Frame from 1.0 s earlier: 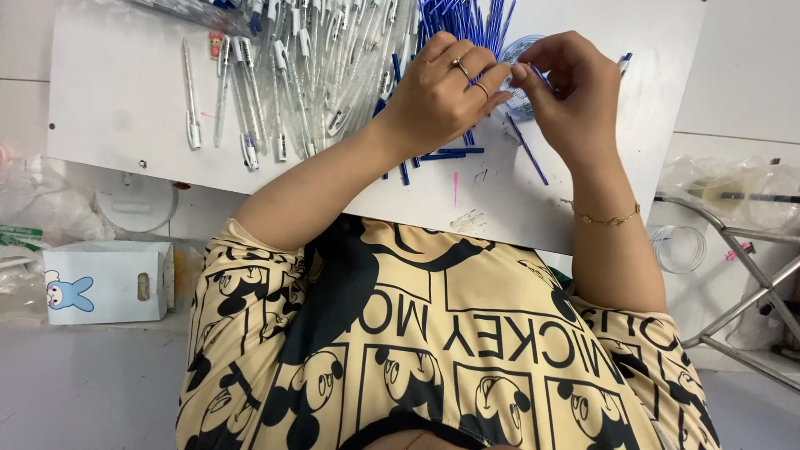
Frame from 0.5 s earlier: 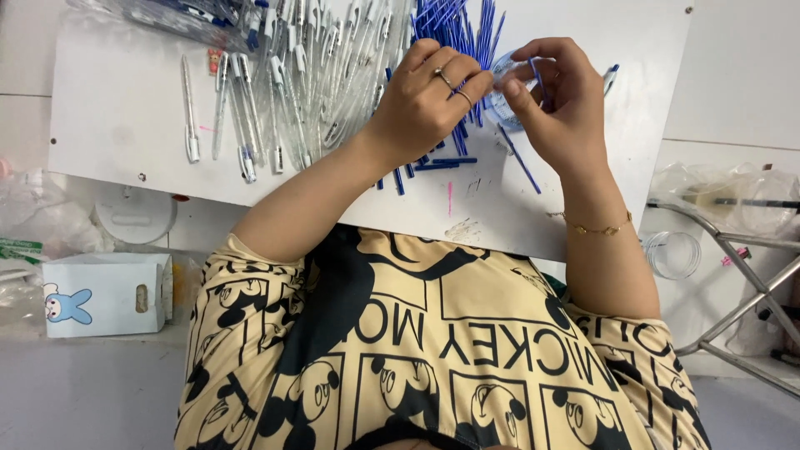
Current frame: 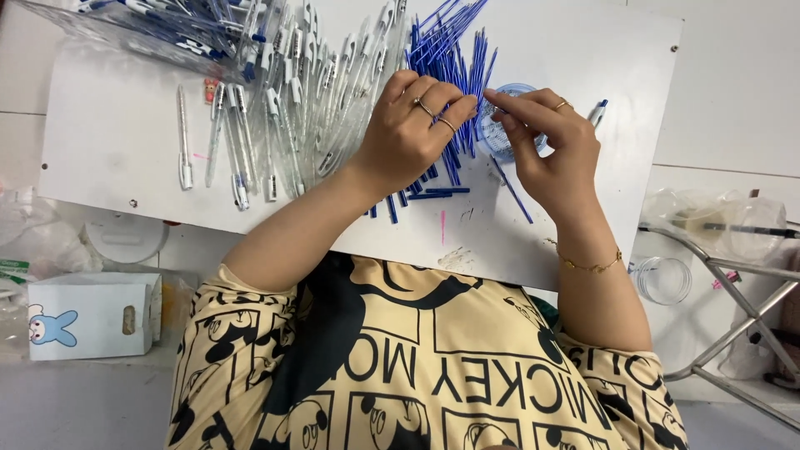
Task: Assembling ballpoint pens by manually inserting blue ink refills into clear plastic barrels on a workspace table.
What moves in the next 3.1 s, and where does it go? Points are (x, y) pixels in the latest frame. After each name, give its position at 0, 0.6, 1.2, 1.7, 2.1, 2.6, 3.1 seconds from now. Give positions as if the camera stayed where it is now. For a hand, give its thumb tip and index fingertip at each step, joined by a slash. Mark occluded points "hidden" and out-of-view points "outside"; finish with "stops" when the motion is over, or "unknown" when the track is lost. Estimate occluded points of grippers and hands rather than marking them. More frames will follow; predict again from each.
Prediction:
small metal pen tip: hidden (479, 117) (485, 119) (488, 116) (483, 122) (486, 120) (506, 118)
right hand: (507, 113)/(488, 96) (496, 124)/(477, 114) (495, 124)/(477, 120) (493, 117)/(480, 116) (490, 122)/(477, 117) (498, 123)/(482, 121) (515, 118)/(497, 118)

